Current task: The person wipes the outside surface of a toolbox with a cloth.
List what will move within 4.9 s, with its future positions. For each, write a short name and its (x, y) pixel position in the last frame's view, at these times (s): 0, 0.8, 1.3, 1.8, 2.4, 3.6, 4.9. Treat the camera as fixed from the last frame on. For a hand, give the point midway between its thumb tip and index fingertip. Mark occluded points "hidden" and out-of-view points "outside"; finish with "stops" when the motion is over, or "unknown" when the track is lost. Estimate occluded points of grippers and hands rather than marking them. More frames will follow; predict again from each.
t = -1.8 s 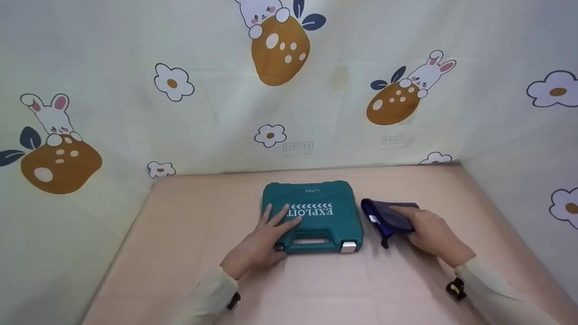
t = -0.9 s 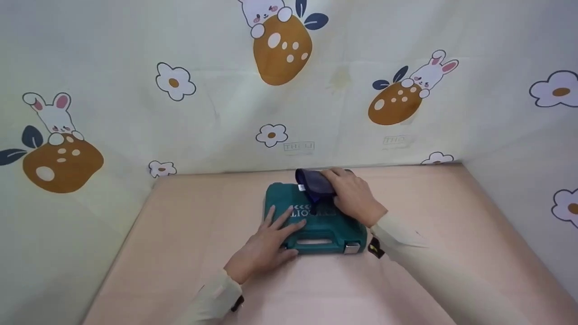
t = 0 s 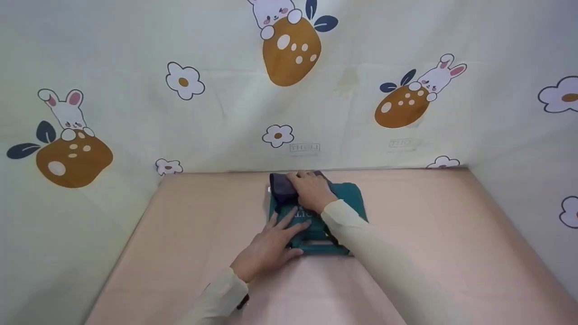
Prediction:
dark gray and blue cloth: (294, 188) (292, 189) (296, 187) (305, 186) (314, 186) (348, 185) (360, 193)
right hand: (288, 186) (282, 190) (288, 191) (296, 190) (307, 191) (341, 185) (356, 191)

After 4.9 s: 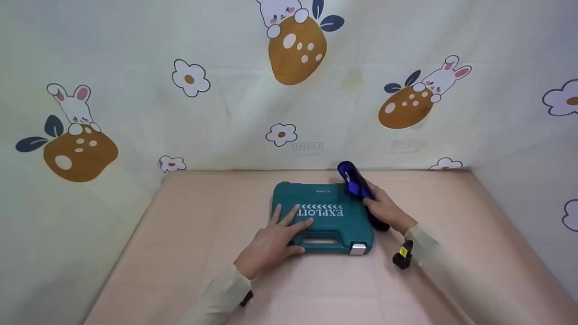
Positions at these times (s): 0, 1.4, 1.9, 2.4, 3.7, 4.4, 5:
dark gray and blue cloth: (362, 193) (363, 207) (361, 201) (322, 185) (300, 192) stops
right hand: (358, 191) (364, 216) (361, 208) (324, 186) (286, 201) stops

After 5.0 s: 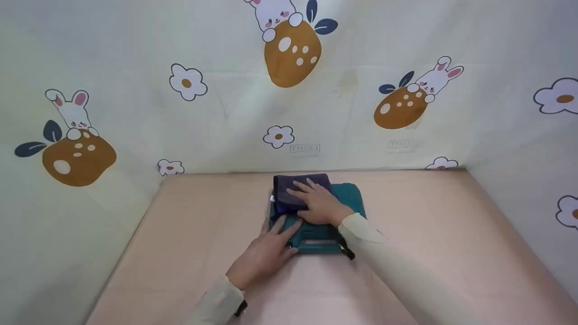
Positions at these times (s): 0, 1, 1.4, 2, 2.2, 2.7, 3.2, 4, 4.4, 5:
dark gray and blue cloth: (301, 193) (307, 192) (307, 193) (305, 192) (304, 193) (295, 192) (294, 192) (293, 192) (307, 191) (337, 189)
left hand: (296, 237) (294, 238) (291, 245) (291, 245) (291, 245) (290, 243) (275, 237) stops

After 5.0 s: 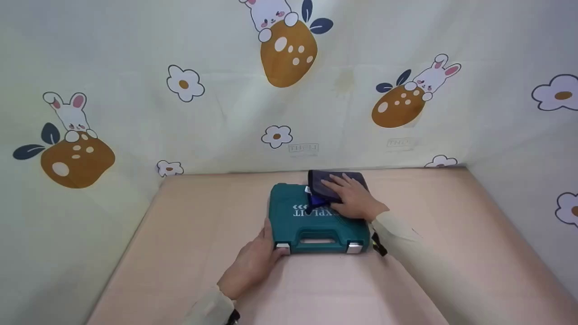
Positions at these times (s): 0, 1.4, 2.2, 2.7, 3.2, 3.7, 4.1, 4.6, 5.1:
dark gray and blue cloth: (336, 189) (294, 206) (292, 212) (300, 214) (314, 213) (329, 214) (343, 216) (324, 222) (303, 229)
right hand: (321, 195) (276, 219) (279, 229) (291, 229) (307, 226) unknown

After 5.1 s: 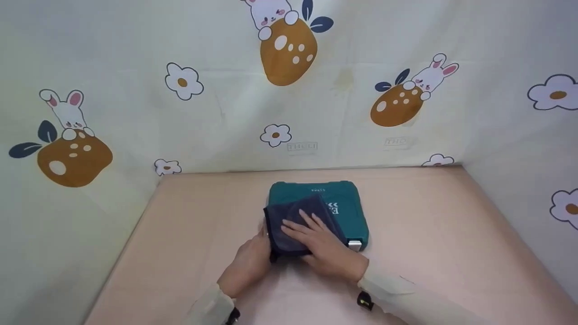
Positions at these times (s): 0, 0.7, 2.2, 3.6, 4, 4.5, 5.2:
dark gray and blue cloth: (303, 227) (312, 242) (320, 247) (292, 265) (295, 265) (316, 263) (356, 263)
right hand: (288, 243) (306, 257) (315, 259) (283, 275) (287, 274) (310, 273) (350, 272)

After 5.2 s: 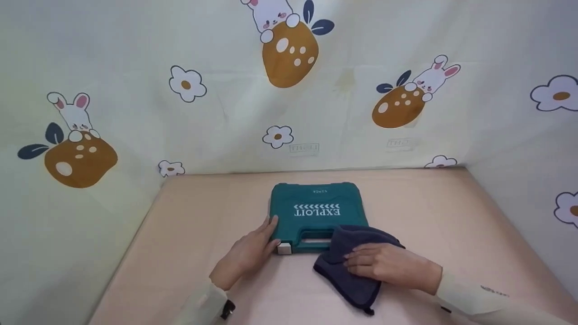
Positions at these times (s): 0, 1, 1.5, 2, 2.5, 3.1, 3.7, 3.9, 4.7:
dark gray and blue cloth: (358, 265) (319, 201) (299, 202) (255, 197) (240, 190) (269, 190) (259, 200) (258, 206) (255, 219)
left hand: (275, 232) (310, 204) (297, 200) (244, 192) (240, 195) (268, 197) (260, 212) (258, 217) (257, 232)
right hand: (351, 274) (320, 196) (296, 219) (334, 239) (344, 233) stops

